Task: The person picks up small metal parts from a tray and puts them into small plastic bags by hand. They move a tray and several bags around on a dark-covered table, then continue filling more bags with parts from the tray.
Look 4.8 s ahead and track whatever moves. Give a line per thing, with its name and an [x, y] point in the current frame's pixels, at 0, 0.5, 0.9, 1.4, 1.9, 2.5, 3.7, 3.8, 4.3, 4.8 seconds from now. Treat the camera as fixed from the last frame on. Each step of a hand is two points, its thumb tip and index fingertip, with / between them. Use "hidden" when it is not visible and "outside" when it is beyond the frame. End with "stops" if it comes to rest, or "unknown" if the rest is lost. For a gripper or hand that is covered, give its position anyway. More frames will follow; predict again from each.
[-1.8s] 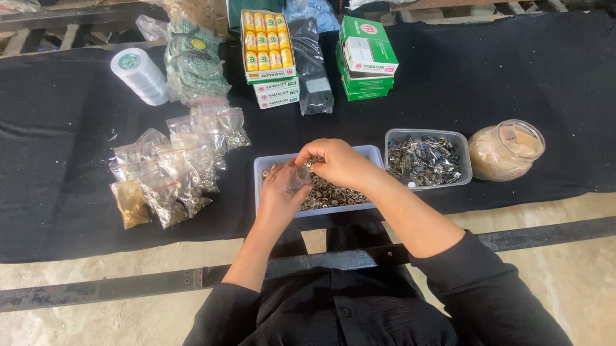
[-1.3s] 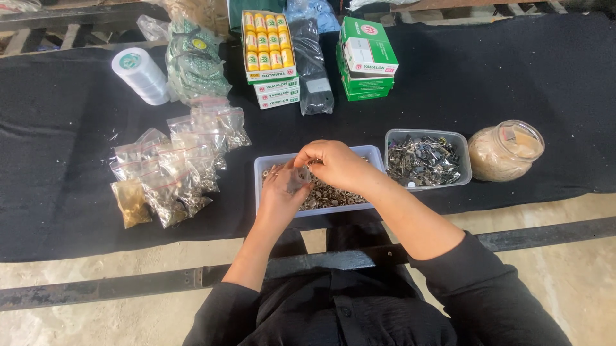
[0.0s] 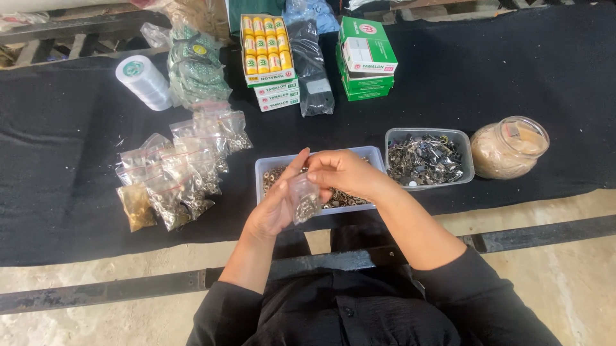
small clear zip bag of metal parts: [304, 197] [313, 188] [307, 191] [228, 178] [242, 151] [241, 145] stops
small clear zip bag of metal parts: hidden hidden hidden hidden hidden hidden [469, 118] [423, 136] [343, 177] [329, 188]
left hand: [287, 182]/[306, 151] [315, 196]/[320, 181] [303, 189]/[311, 186] [227, 172]/[236, 169] [234, 146]/[239, 135] [231, 138]/[226, 120] [328, 193]/[333, 164] [347, 199]/[342, 156] [355, 203]/[352, 196] [331, 188]/[324, 193]
right hand: [310, 179]/[308, 181] [319, 177]/[325, 180] [319, 183]/[321, 182] [334, 182]/[326, 178] [357, 183]/[350, 180] [389, 182]/[386, 179] [487, 120]/[484, 112] [436, 128]/[437, 131] [352, 179]/[344, 177] [362, 185]/[350, 177]

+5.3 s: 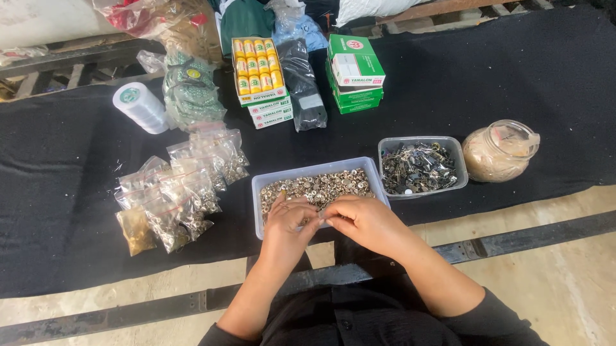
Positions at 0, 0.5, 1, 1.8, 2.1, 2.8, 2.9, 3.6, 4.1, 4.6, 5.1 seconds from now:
small clear zip bag of metal parts: [318, 219] [329, 228] [323, 241] [300, 234] [273, 184] [282, 191] [283, 192] [294, 193] [294, 193] [294, 195] [279, 189]
left hand: [323, 219]/[317, 220] [327, 230]/[331, 222] [316, 245]/[327, 235] [304, 248]/[312, 219] [286, 191]/[272, 166] [297, 198]/[280, 172] [299, 200]/[282, 174] [309, 203]/[294, 181] [310, 203]/[294, 183] [309, 202]/[294, 183] [291, 194]/[276, 173]
right hand: [330, 224]/[327, 222] [336, 238]/[328, 240] [331, 255]/[329, 259] [344, 218]/[327, 220] [325, 218]/[316, 190] [333, 204]/[330, 200] [333, 200]/[330, 196] [307, 182]/[300, 174] [308, 181]/[298, 179] [305, 182]/[291, 184] [327, 217]/[312, 194]

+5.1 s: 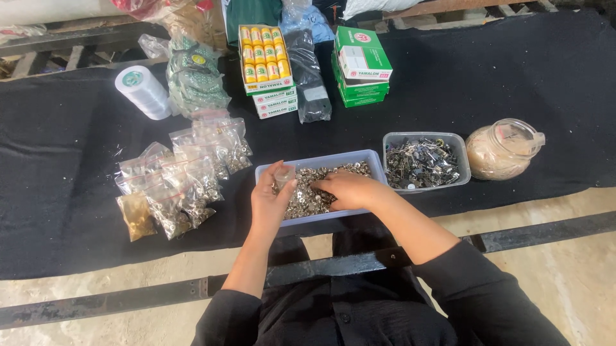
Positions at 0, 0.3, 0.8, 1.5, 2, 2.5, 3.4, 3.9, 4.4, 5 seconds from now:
left hand: [297, 183]/[282, 162] [301, 184]/[285, 164] [305, 187]/[291, 165] [309, 190]/[295, 168] [309, 189]/[294, 170] [308, 190]/[295, 172] [297, 184]/[285, 165] [297, 185]/[284, 165] [308, 190]/[296, 167] [308, 191]/[295, 172]
right hand: [332, 208]/[317, 184] [335, 203]/[325, 195] [327, 176]/[322, 168] [314, 170]/[304, 159] [308, 175]/[298, 176] [306, 178]/[296, 183] [347, 206]/[336, 192] [329, 183]/[322, 175] [321, 169]/[314, 164] [308, 175]/[295, 178]

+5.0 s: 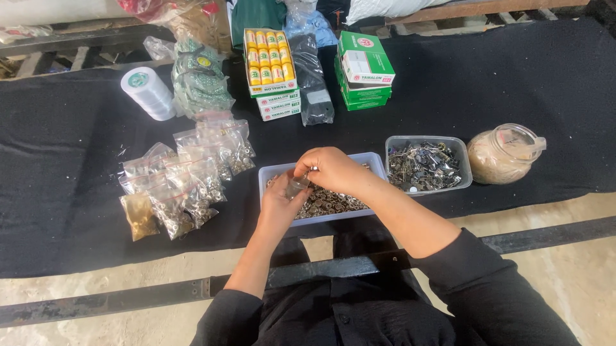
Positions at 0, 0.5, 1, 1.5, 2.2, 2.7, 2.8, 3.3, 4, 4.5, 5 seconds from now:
small clear zip bag of metal parts: [296, 186] [296, 188] [280, 178] [283, 181] [291, 183] [295, 187] [295, 187] [292, 185] [315, 183] [319, 192] [284, 211]
left hand: [311, 192]/[298, 173] [311, 191]/[298, 173] [271, 172]/[271, 160] [293, 184]/[284, 164] [302, 190]/[293, 168] [307, 196]/[299, 174] [308, 196]/[299, 175] [305, 193]/[299, 171] [330, 200]/[333, 190] [311, 199]/[321, 194] [294, 216]/[299, 215]
right hand: [311, 176]/[298, 179] [309, 178]/[295, 184] [332, 211]/[311, 195] [333, 198]/[323, 193] [331, 176]/[325, 169] [307, 177]/[300, 180] [306, 177]/[297, 181] [321, 181]/[310, 187] [326, 183]/[318, 167] [332, 184]/[336, 188] [348, 217]/[341, 203]

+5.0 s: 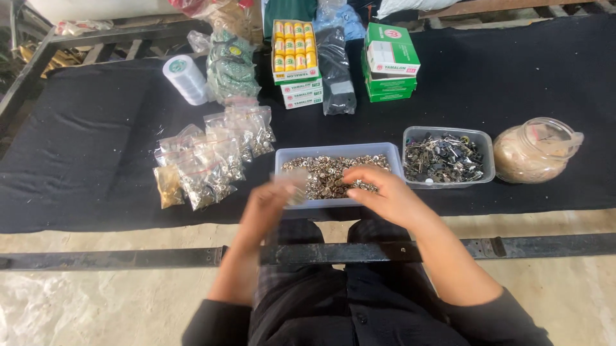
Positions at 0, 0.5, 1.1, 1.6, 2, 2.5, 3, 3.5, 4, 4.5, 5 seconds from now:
small clear zip bag of metal parts: [293, 186] [256, 151] [247, 142] [252, 145] stops
small clear zip bag: hidden hidden hidden hidden [586, 122] [430, 157] [334, 173] [318, 166] [305, 154] [314, 161] [321, 166]
left hand: [299, 189]/[304, 189] [254, 146]/[261, 139] [231, 132]/[234, 114] [321, 179]/[313, 149] [322, 178]/[313, 150] [389, 221]/[381, 164] [358, 188]/[350, 164] [329, 172]/[320, 151] [321, 162]/[306, 141] [326, 173]/[313, 148] [328, 178]/[322, 151]
right hand: [349, 193]/[344, 181] [391, 216]/[384, 210] [392, 233]/[386, 226] [539, 136]/[537, 130] [594, 131]/[584, 125] [472, 161]/[470, 167] [366, 187]/[364, 167] [359, 171]/[337, 157] [341, 193]/[329, 178] [363, 166]/[359, 157] [346, 155]/[343, 147]

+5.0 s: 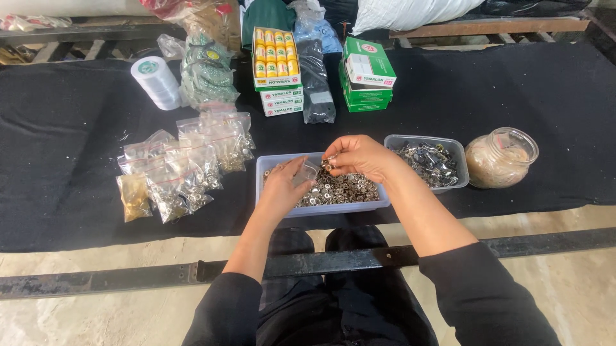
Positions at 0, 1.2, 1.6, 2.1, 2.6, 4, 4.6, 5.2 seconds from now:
small clear zip bag: [305, 174] [309, 176] [309, 177] [289, 164] [298, 170] [305, 173] [305, 172] [280, 161]
left hand: [313, 186]/[306, 158] [314, 191]/[305, 165] [312, 189]/[303, 164] [304, 171]/[286, 146] [309, 181]/[297, 155] [312, 186]/[301, 167] [313, 185]/[301, 169] [293, 165]/[279, 146]
right hand: [331, 163]/[328, 155] [317, 163]/[307, 165] [321, 163]/[307, 165] [327, 202]/[319, 182] [329, 199]/[324, 192] [314, 161]/[303, 160] [309, 158]/[298, 157] [320, 201]/[305, 188]

